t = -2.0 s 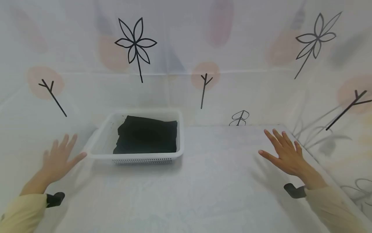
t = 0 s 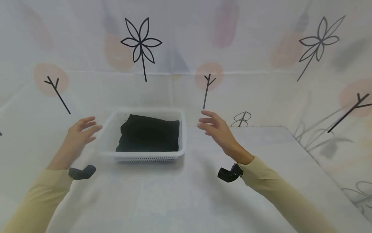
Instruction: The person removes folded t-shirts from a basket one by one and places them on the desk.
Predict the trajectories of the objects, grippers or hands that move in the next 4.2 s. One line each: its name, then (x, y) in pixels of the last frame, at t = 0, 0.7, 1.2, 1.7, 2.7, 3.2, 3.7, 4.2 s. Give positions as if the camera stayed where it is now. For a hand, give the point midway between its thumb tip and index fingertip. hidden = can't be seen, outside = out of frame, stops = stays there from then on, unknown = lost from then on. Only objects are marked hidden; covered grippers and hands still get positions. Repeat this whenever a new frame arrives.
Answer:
left hand: (101, 121) (111, 122) (119, 124) (123, 125) (128, 130) (131, 133) stops
right hand: (205, 118) (187, 118) (180, 122) (171, 127) (169, 128) stops

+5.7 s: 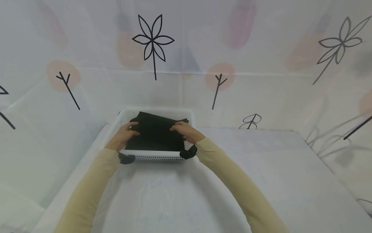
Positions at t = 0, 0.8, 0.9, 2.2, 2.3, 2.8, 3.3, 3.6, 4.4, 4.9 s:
folded black t-shirt: (158, 133) (157, 133) (157, 133) (157, 133) (157, 132) (158, 131) (158, 130) (158, 130) (159, 128) (161, 126)
left hand: (142, 128) (144, 129) (143, 130) (142, 127) (142, 127) (142, 124) (142, 124) (142, 124) (143, 120) (142, 117)
right hand: (178, 127) (176, 131) (177, 132) (180, 126) (180, 125) (182, 121) (183, 119) (181, 118) (184, 114) (185, 111)

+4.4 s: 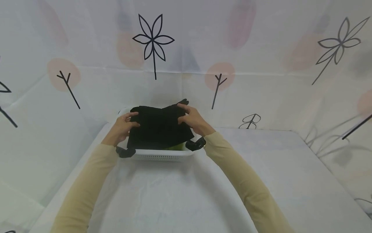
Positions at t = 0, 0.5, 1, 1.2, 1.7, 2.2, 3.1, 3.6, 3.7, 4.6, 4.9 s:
folded black t-shirt: (159, 127) (161, 125) (160, 124) (160, 123) (160, 123) (161, 121) (172, 119) (181, 121) (184, 122) (215, 127) (225, 127)
left hand: (143, 119) (142, 116) (142, 115) (140, 114) (141, 114) (141, 112) (147, 108) (156, 109) (158, 110) (186, 116) (198, 116)
right hand: (183, 113) (185, 110) (185, 110) (184, 109) (186, 109) (188, 109) (203, 107) (214, 109) (217, 110) (247, 116) (259, 116)

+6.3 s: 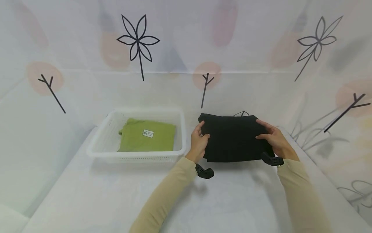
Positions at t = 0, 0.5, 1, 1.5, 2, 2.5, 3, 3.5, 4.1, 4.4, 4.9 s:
folded black t-shirt: (234, 138) (228, 141) (227, 143) stops
left hand: (212, 128) (208, 132) (208, 134) (207, 139) (207, 141) (207, 143) (211, 149) (213, 155) (204, 156) (189, 149) (161, 138)
right hand: (261, 127) (256, 132) (254, 137) (253, 139) (254, 140) (259, 141) (257, 143) (253, 147) (241, 151) (233, 146) (212, 135)

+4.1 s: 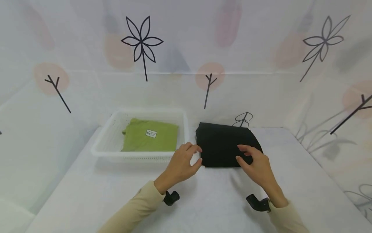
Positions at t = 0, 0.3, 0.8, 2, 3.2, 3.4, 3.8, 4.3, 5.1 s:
left hand: (206, 157) (191, 149) (163, 138) (137, 105) (134, 123) (135, 125) (139, 127) (141, 130) (140, 131)
right hand: (244, 153) (236, 147) (215, 136) (176, 116) (171, 127) (171, 127) stops

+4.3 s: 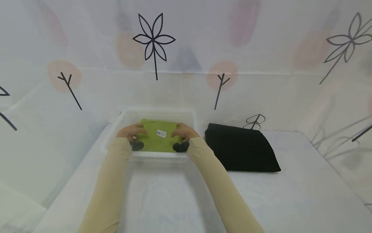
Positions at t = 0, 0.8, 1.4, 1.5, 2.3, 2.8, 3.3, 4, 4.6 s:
folded green t-shirt: (160, 136) (160, 136) (158, 135) (158, 134) (157, 128) (159, 126) (162, 127) (170, 133) (181, 142)
left hand: (150, 130) (149, 130) (147, 125) (147, 124) (145, 120) (145, 117) (146, 117) (148, 125) (159, 135)
right hand: (179, 130) (180, 130) (178, 127) (178, 126) (181, 119) (185, 116) (191, 116) (200, 122) (212, 130)

